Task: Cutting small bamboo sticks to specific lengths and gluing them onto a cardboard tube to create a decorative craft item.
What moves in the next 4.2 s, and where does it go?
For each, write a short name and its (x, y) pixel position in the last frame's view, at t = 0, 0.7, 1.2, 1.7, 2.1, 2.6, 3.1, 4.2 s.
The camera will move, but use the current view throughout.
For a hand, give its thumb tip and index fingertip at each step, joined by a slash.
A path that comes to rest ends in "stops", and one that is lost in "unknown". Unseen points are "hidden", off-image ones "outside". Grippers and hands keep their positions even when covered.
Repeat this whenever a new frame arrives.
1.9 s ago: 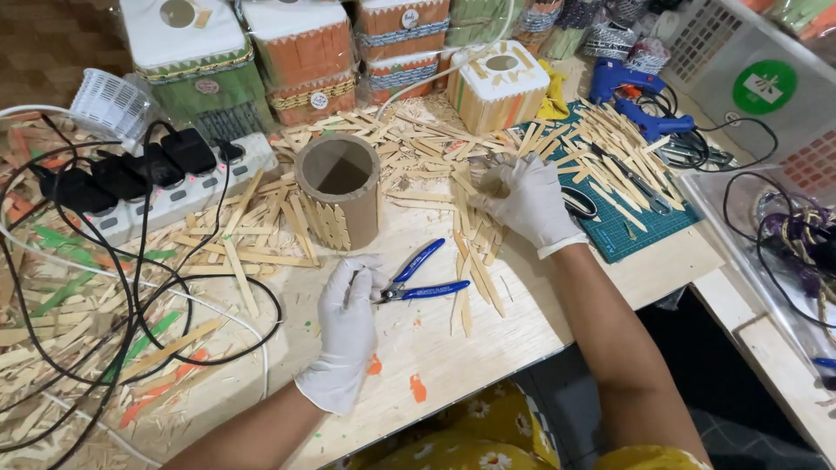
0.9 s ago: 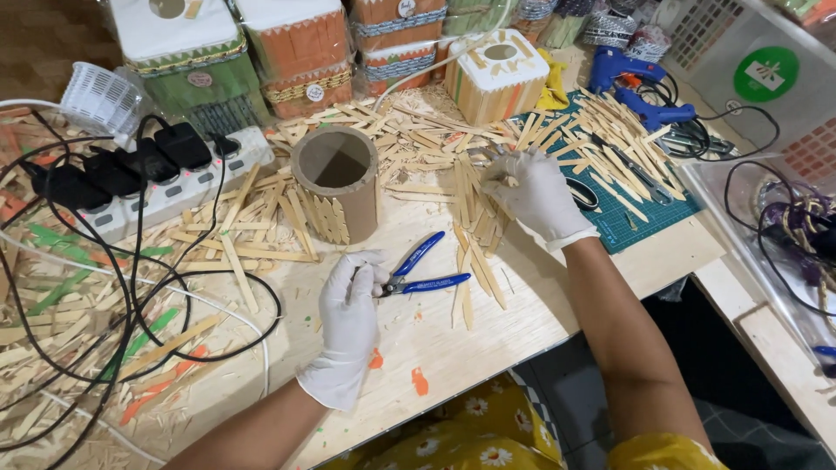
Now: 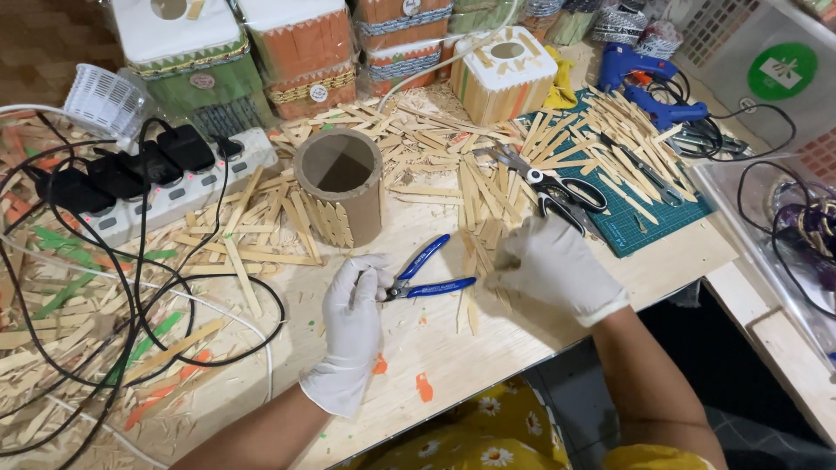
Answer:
cardboard tube with bamboo sticks glued on: (341, 187) (341, 187) (341, 187) (341, 187) (341, 187) (351, 189) (400, 158) (418, 153)
pointed flat bamboo stick: hidden (476, 250) (463, 247) (346, 308) (311, 258) (266, 242) (297, 242) (316, 265)
left hand: (372, 272)/(384, 262) (370, 270)/(384, 262) (379, 265)/(393, 260) (332, 310)/(340, 307) (287, 280)/(291, 285) (258, 278)/(264, 270) (287, 277)/(301, 267) (297, 276)/(300, 256)
right hand: (492, 281)/(500, 273) (504, 291)/(507, 276) (480, 287)/(485, 266) (379, 309)/(368, 297) (354, 239)/(344, 200) (357, 224)/(357, 193) (401, 195)/(392, 138) (353, 260)/(352, 254)

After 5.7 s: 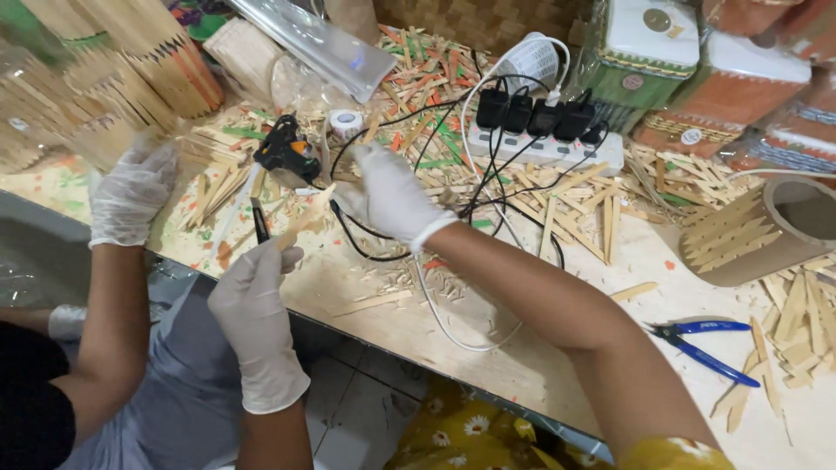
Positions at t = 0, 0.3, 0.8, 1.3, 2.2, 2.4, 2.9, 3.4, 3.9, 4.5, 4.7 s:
black hot glue gun: (285, 148) (279, 140) (506, 57) (731, 210) (637, 250) (636, 250) (634, 247) (638, 248) (631, 249) (643, 246) (657, 240)
pointed flat bamboo stick: (303, 219) (292, 225) (441, 202) (575, 191) (586, 217) (586, 217) (589, 217) (592, 220) (590, 218) (592, 213) (597, 186)
left hand: (281, 253)/(288, 242) (260, 261)/(267, 246) (397, 223)/(412, 218) (561, 193)/(556, 188) (579, 220)/(578, 221) (580, 224)/(578, 220) (580, 224)/(579, 215) (582, 225)/(580, 214) (580, 227)/(582, 219) (578, 222)/(580, 220) (568, 199)/(570, 195)
right hand: (342, 193)/(347, 163) (288, 167)/(303, 138) (508, 93)/(524, 56) (706, 232)/(684, 246) (631, 273)/(631, 290) (631, 276)/(631, 291) (627, 275)/(630, 291) (629, 273)/(634, 292) (626, 275)/(628, 291) (632, 257)/(640, 263) (635, 255)/(648, 249)

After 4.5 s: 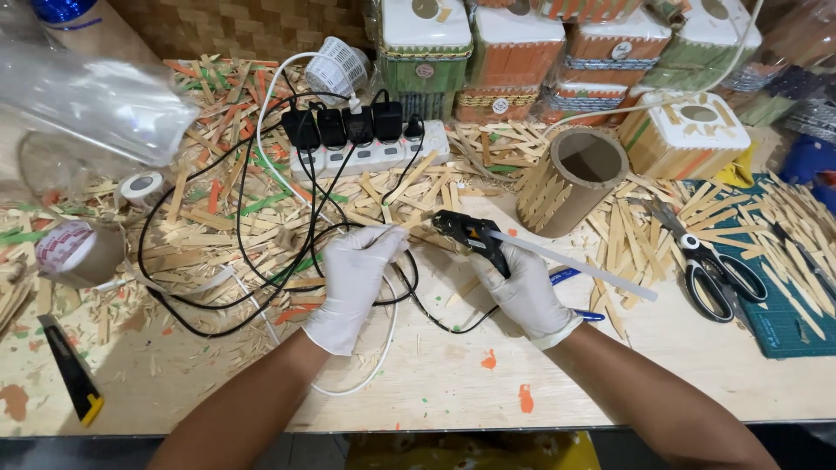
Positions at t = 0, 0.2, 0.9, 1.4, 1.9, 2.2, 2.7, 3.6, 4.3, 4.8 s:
cardboard tube with bamboo sticks glued on: (572, 180) (572, 180) (572, 180) (572, 180) (572, 180) (572, 180) (575, 191) (568, 169) (563, 164) (575, 168)
black hot glue gun: (472, 238) (480, 229) (392, 220) (355, 233) (375, 235) stops
pointed flat bamboo stick: (417, 221) (407, 197) (309, 146) (322, 148) (429, 207) (507, 226) (694, 180) (602, 154) (584, 165) (579, 171)
left hand: (408, 233)/(408, 232) (384, 218)/(385, 214) (280, 170)/(281, 166) (293, 168)/(294, 166) (396, 208)/(394, 212) (493, 227)/(484, 228) (564, 189)/(597, 173) (599, 110)/(555, 123) (565, 142)/(570, 130) (590, 121)/(572, 143)
right hand: (468, 250)/(478, 252) (470, 248)/(479, 237) (418, 248)/(411, 202) (370, 256)/(378, 223) (462, 218)/(466, 200) (538, 232)/(543, 232) (671, 210)/(678, 210) (596, 190)/(609, 180) (592, 196)/(598, 191) (594, 203)/(598, 193)

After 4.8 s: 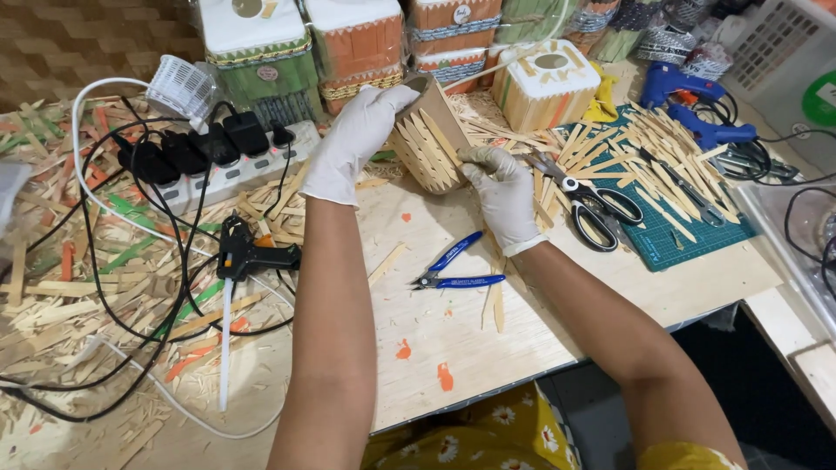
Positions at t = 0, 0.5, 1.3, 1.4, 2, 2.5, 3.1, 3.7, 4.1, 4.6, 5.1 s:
pointed flat bamboo stick: (440, 138) (439, 138) (441, 142) (442, 142) (440, 142) (438, 141) (438, 140) (439, 139) (436, 138) (440, 142) (436, 158)
left hand: (413, 87)/(414, 113) (418, 89)/(431, 104) (428, 124)/(416, 94) (428, 125)/(426, 99) (431, 125)/(419, 96) (430, 133)/(423, 96) (433, 151)/(435, 105) (439, 133)/(430, 104) (445, 137)/(435, 112) (445, 139)/(439, 114) (446, 149)/(437, 107)
right hand: (463, 166)/(463, 155) (462, 167)/(462, 157) (460, 170)/(460, 159) (460, 169)/(460, 158) (457, 167)/(458, 159) (454, 169)/(456, 158) (457, 169)/(457, 160) (449, 171)/(456, 162) (455, 164)/(446, 160) (467, 167)/(455, 164) (439, 188)/(482, 124)

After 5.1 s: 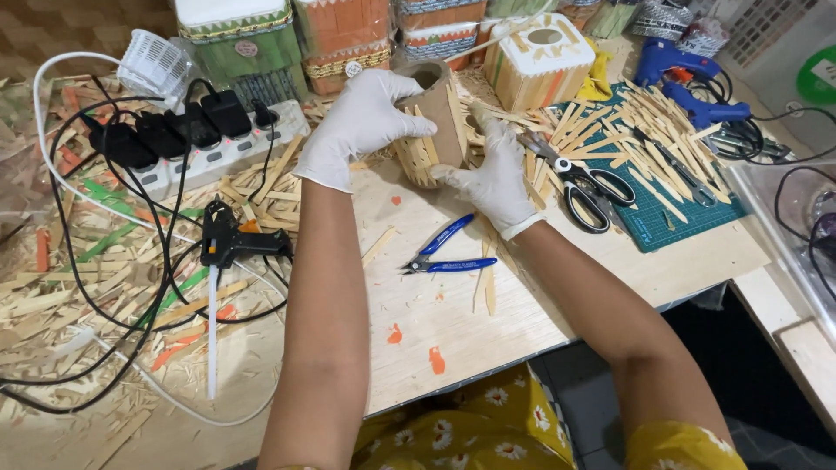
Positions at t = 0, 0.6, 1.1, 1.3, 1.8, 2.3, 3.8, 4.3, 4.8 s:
cardboard tube with bamboo sticks glued on: (427, 125) (428, 130) (429, 138) (434, 140) (426, 144) stops
black and white scissors: (571, 174) (571, 174) (571, 174) (571, 174) (571, 174) (571, 174) (622, 160) (565, 163) (403, 172)
flat bamboo stick: (378, 245) (378, 245) (378, 245) (378, 245) (378, 245) hidden (377, 214) (356, 165) (375, 209)
left hand: (436, 129)/(427, 85) (437, 109)/(435, 111) (442, 129)/(441, 113) (453, 136)/(427, 138) (456, 159)/(441, 126) (364, 173)/(376, 189) (345, 226)/(356, 224) (359, 200)/(366, 192) (372, 230)/(376, 226)
right hand: (430, 170)/(473, 103) (430, 172)/(467, 123) (429, 178)/(460, 119) (423, 176)/(466, 118) (426, 188)/(460, 120) (523, 115)/(525, 100) (675, 187)/(696, 172) (518, 210)/(533, 202) (366, 213)/(386, 194)

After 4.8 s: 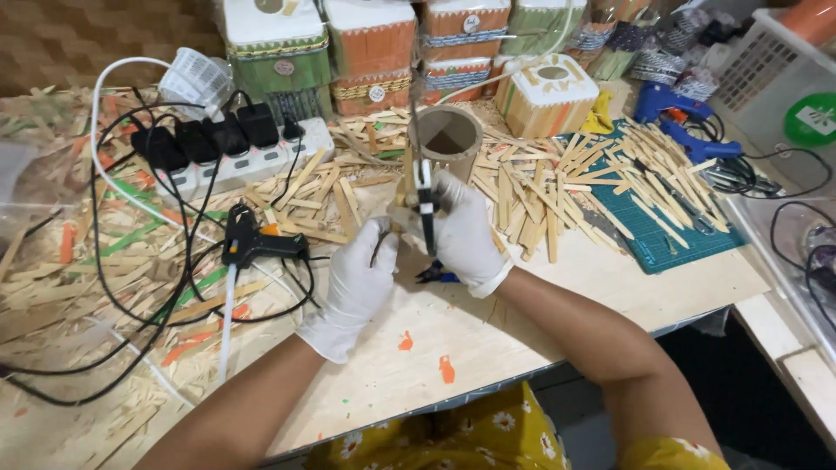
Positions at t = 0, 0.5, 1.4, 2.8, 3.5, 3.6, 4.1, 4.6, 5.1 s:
black and white scissors: (423, 183) (457, 166) (400, 216) (398, 221) stops
flat bamboo stick: (396, 215) (395, 196) (324, 141) (367, 146) (364, 147) stops
left hand: (392, 236)/(395, 233) (393, 223)/(395, 214) (350, 190)/(350, 189) (369, 200)/(369, 198) (369, 204)/(369, 200) (369, 202)/(369, 198) (366, 200)/(364, 197) (369, 203)/(363, 197) (362, 199)/(358, 194)
right hand: (390, 216)/(410, 199) (413, 191)/(433, 186) (391, 250)/(418, 250) (387, 255)/(406, 257) (387, 256)/(412, 255) (384, 254)/(411, 252) (387, 255)/(410, 254) (394, 260)/(411, 258) (386, 260)/(403, 259)

